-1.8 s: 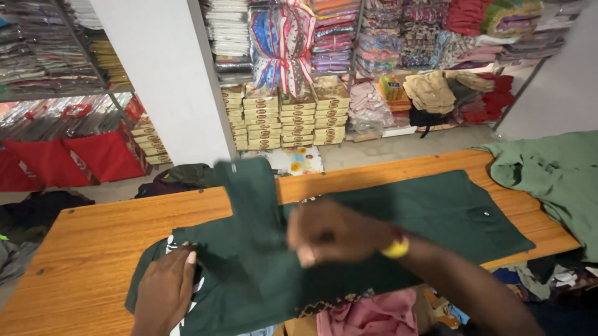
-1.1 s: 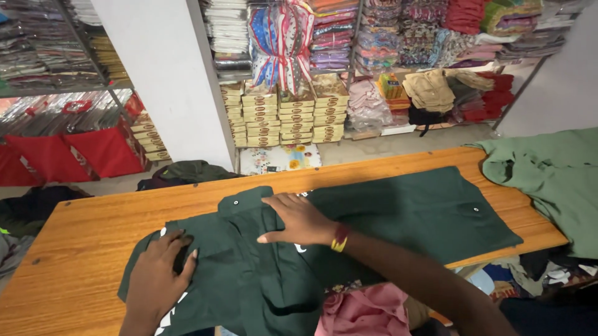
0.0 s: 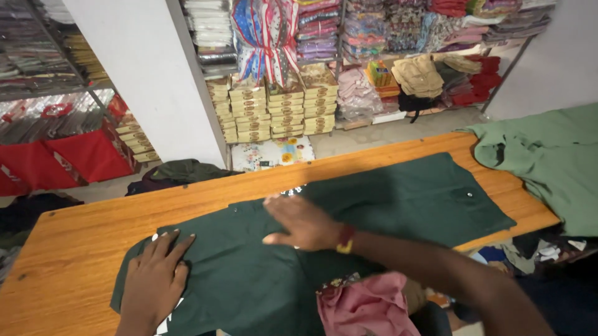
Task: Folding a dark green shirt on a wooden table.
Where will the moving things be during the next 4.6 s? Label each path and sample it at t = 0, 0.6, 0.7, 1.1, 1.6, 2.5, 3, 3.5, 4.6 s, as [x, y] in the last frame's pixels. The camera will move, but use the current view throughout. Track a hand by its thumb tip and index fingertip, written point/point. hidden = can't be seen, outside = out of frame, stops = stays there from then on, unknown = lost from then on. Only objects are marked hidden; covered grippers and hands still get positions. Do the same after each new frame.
dark green shirt: [316, 254] [316, 254] [316, 254] [329, 234] [326, 229] [321, 238] stops
left hand: [184, 265]/[189, 237] [215, 238]/[204, 220] [250, 219]/[238, 203] [328, 227]/[327, 196] [314, 222]/[315, 215] [312, 214]/[305, 184] [322, 221]/[316, 187] stops
right hand: [270, 242]/[268, 203] [425, 177]/[440, 155] [430, 175]/[442, 157] [414, 198]/[414, 176] [440, 183]/[434, 176] [470, 174]/[462, 166] [402, 168]/[403, 153] [357, 191]/[358, 164] [421, 167]/[423, 145]

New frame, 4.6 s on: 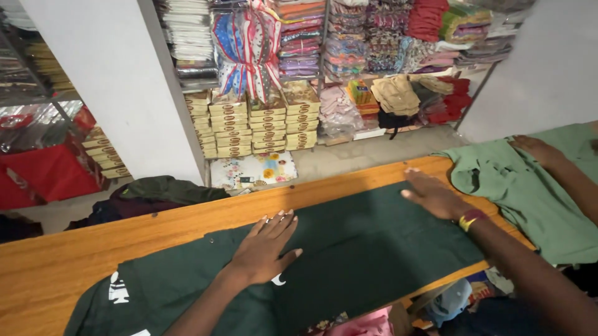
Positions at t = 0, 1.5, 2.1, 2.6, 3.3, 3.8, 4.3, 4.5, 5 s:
right hand: [403, 195]/[405, 171] [405, 193]/[413, 169] [404, 193]/[413, 169] [404, 193]/[413, 169] [404, 193]/[414, 170] [405, 192]/[414, 170] [403, 193]/[412, 170] [401, 191]/[410, 169] [302, 235]/[299, 204]

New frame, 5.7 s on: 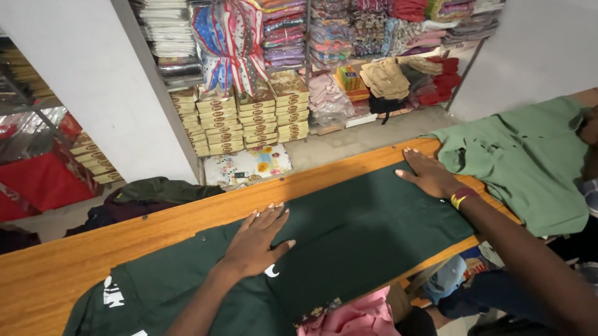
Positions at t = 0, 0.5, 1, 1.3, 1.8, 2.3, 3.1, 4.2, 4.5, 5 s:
left hand: [293, 245]/[285, 211] [293, 244]/[286, 211] [292, 244]/[285, 211] [290, 244]/[284, 210] [290, 246]/[283, 213] [288, 244]/[282, 212] [182, 283]/[151, 255] [187, 286]/[157, 256] [187, 258]/[161, 245] [195, 223]/[191, 226]
right hand: [399, 174]/[407, 150] [398, 173]/[407, 150] [398, 173]/[406, 151] [344, 188]/[345, 165] [338, 203]/[339, 174] [372, 177]/[380, 154] [374, 178]/[382, 155] [386, 171]/[392, 149] [341, 174]/[343, 161] [211, 220]/[201, 213]

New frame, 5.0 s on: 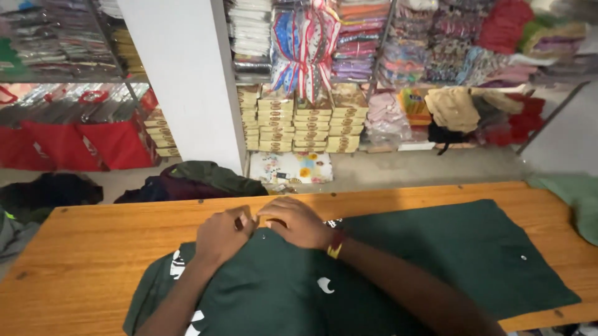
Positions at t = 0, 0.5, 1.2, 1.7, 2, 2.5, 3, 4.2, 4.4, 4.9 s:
left hand: [252, 220]/[246, 221] [251, 234]/[249, 228] [263, 235]/[248, 217] [265, 232]/[247, 234] [263, 231]/[253, 233] [263, 231]/[254, 234] [264, 234]/[259, 231] [261, 230]/[257, 227] [265, 234]/[263, 226] [262, 234]/[258, 231]
right hand: [269, 221]/[261, 212] [277, 229]/[258, 224] [277, 237]/[255, 231] [273, 230]/[267, 224] [283, 222]/[278, 216] [284, 232]/[279, 224] [284, 233]/[279, 222] [299, 226]/[298, 220] [297, 228]/[291, 221] [302, 221]/[295, 226]

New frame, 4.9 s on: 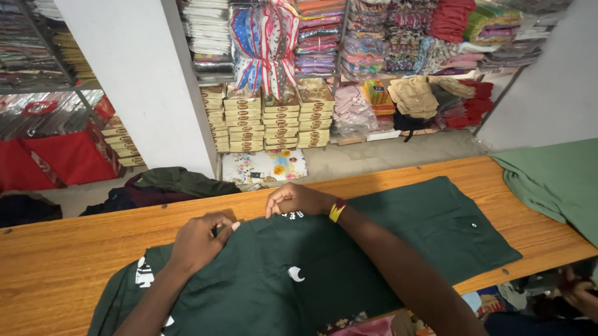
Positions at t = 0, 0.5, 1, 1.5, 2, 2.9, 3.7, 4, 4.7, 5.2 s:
left hand: [235, 229]/[231, 227] [234, 224]/[229, 223] [233, 223]/[228, 222] [233, 228]/[224, 225] [234, 230]/[223, 226] [241, 240]/[240, 230] [246, 243]/[251, 234] [263, 234]/[262, 226] [286, 257]/[289, 222] [292, 263]/[293, 226]
right hand: [274, 211]/[268, 217] [265, 227]/[272, 225] [268, 232]/[264, 226] [267, 234]/[264, 218] [265, 224]/[273, 220] [266, 227]/[282, 214] [269, 226]/[279, 213] [270, 225]/[279, 213] [307, 243]/[305, 209] [422, 188]/[437, 174]

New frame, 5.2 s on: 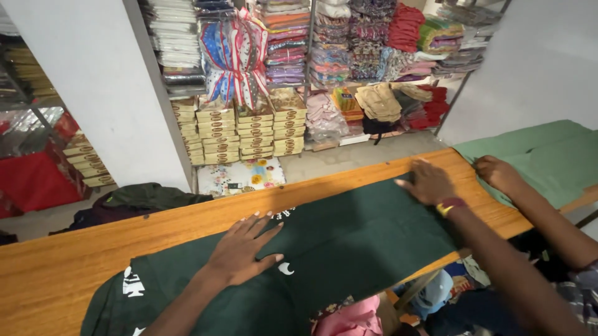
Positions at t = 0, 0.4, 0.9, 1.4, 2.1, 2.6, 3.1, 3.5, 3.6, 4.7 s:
left hand: [281, 258]/[280, 224] [280, 258]/[266, 213] [281, 257]/[273, 219] [214, 264]/[185, 232] [168, 279]/[156, 247] [151, 271]/[144, 253] [82, 290]/[72, 269] [79, 278]/[85, 260] [90, 276]/[97, 255] [161, 279]/[163, 261]
right hand: [395, 181]/[408, 167] [283, 250]/[278, 219] [400, 179]/[410, 162] [401, 185]/[411, 169] [397, 235]/[401, 224] [434, 143]/[429, 144] unknown

